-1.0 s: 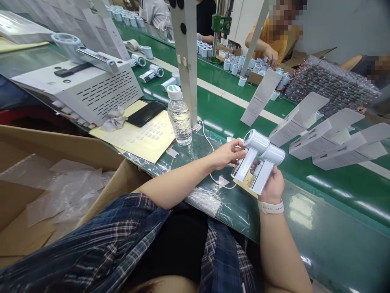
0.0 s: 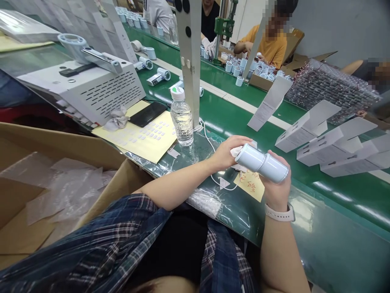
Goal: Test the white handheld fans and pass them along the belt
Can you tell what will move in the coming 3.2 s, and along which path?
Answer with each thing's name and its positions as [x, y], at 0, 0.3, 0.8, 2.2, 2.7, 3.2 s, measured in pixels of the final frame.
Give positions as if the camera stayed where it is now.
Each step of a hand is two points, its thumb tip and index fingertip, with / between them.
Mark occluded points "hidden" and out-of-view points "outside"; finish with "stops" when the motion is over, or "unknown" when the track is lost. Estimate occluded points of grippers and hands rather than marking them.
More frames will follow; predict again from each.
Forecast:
white handheld fan: [250, 158] [248, 159] [248, 162] [172, 167] [116, 153] [167, 128]
white handheld fan: [274, 168] [270, 172] [269, 175] [289, 218] [310, 212] [340, 202]
white wiping cloth: [236, 152] [235, 155] hidden [229, 172] stops
left hand: [248, 159]/[252, 148] [248, 155]/[251, 152] [243, 156]/[248, 154] [188, 133]/[189, 127] [118, 173]/[118, 83] [152, 176]/[170, 107]
right hand: [256, 172]/[272, 156] [259, 173]/[276, 157] [260, 173]/[274, 162] [293, 190]/[294, 181] unknown

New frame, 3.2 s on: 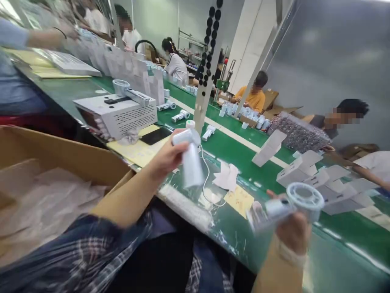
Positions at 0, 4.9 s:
left hand: [183, 174]/[189, 143] [217, 172]/[221, 166]

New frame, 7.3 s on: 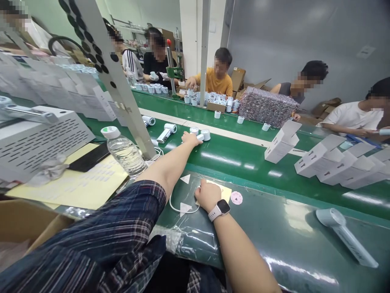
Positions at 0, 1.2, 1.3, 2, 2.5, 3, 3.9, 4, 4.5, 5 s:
white handheld fan: [193, 133] [146, 157] [145, 159] [140, 158] [136, 160] [142, 179] [156, 164] stops
white handheld fan: [204, 137] [149, 153] [148, 154] [144, 155] [140, 156] [167, 164] [184, 171] [186, 171] [183, 172] [179, 172]
white charging cable: [178, 209] [166, 210] [165, 211] [172, 207] [177, 212] stops
left hand: [205, 144]/[197, 138] [154, 155]/[184, 164] [155, 158]/[184, 164] [148, 153]/[178, 165] [154, 158]/[185, 163] [193, 184]/[202, 177] [198, 179]/[198, 166] [198, 178]/[200, 165] [197, 179]/[198, 167] [200, 174]/[199, 165]
right hand: [201, 189]/[201, 187] [185, 188]/[187, 197] [186, 187]/[187, 197] [191, 186]/[192, 195] [195, 185]/[194, 191] [205, 183]/[209, 174] [209, 181]/[211, 176] [210, 181]/[212, 175] [208, 182]/[211, 176] [212, 181]/[210, 177]

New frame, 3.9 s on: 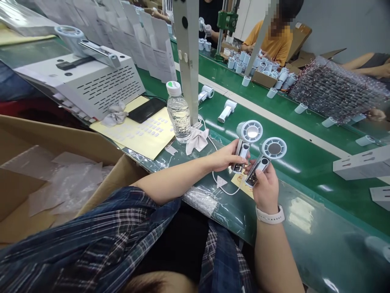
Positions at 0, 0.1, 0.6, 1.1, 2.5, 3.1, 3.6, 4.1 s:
white handheld fan: [246, 142] [247, 142] [246, 144] [246, 145] [247, 152] [249, 150] [245, 152] [253, 154]
white handheld fan: [268, 158] [268, 158] [266, 159] [268, 160] [269, 162] [271, 162] [267, 168] [274, 165]
left hand: [247, 162]/[246, 147] [248, 162]/[247, 147] [246, 162]/[245, 148] [250, 158]/[246, 147] [247, 150]/[245, 150] [248, 158]/[250, 150] [242, 155]/[246, 151] [250, 159]/[249, 153]
right hand: [256, 168]/[257, 162] [257, 168]/[258, 162] [254, 168]/[256, 162] [261, 168]/[258, 163] [268, 164]/[262, 161] [274, 169]/[263, 160] [274, 167]/[260, 165] [284, 169]/[276, 160]

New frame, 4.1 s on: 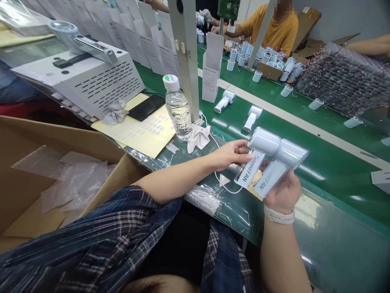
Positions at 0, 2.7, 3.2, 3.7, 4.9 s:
white handheld fan: [258, 152] [226, 143] [237, 150] [221, 132] hidden
white handheld fan: [281, 164] [355, 269] [298, 189] [333, 194] hidden
left hand: [254, 158]/[253, 151] [240, 140]/[226, 115] [224, 163]/[219, 135] [209, 150]/[209, 114] [252, 170]/[256, 167]
right hand: [292, 168]/[282, 158] [386, 253]/[345, 205] [337, 212]/[323, 198] [342, 212]/[344, 187] unknown

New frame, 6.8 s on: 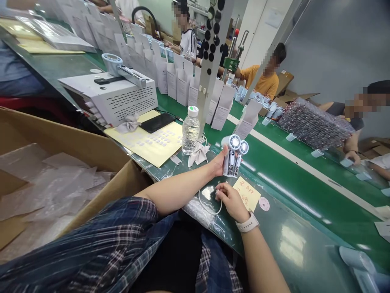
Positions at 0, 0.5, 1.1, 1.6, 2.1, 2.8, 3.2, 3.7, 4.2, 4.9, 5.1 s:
white handheld fan: [233, 151] [233, 151] [227, 149] [236, 153] [235, 151] [252, 160] [258, 160] [257, 161] [257, 161] [254, 161] [257, 163]
white handheld fan: hidden [240, 150] [236, 149] [248, 154] [246, 152] [272, 171] [269, 172] [268, 171] [267, 171] [263, 173] [263, 173]
white charging cable: [205, 208] [213, 197] [216, 197] [218, 196] [223, 198] [226, 188] stops
left hand: [226, 141]/[236, 157] [227, 149]/[235, 161] [221, 140]/[231, 157] [224, 146]/[234, 160] [225, 144]/[236, 155] [240, 155]/[241, 162] [244, 173]/[243, 164] [241, 175]/[245, 163] [242, 175]/[245, 163] [244, 170]/[244, 163] [244, 172]/[244, 164]
right hand: [217, 191]/[215, 189] [229, 180]/[229, 188] [231, 179]/[227, 183] [236, 178]/[233, 188] [240, 179]/[234, 184] [254, 179]/[259, 175] [252, 179]/[256, 178] [251, 181]/[254, 176] [249, 182]/[253, 175] [251, 180]/[250, 179] [251, 180]/[250, 178]

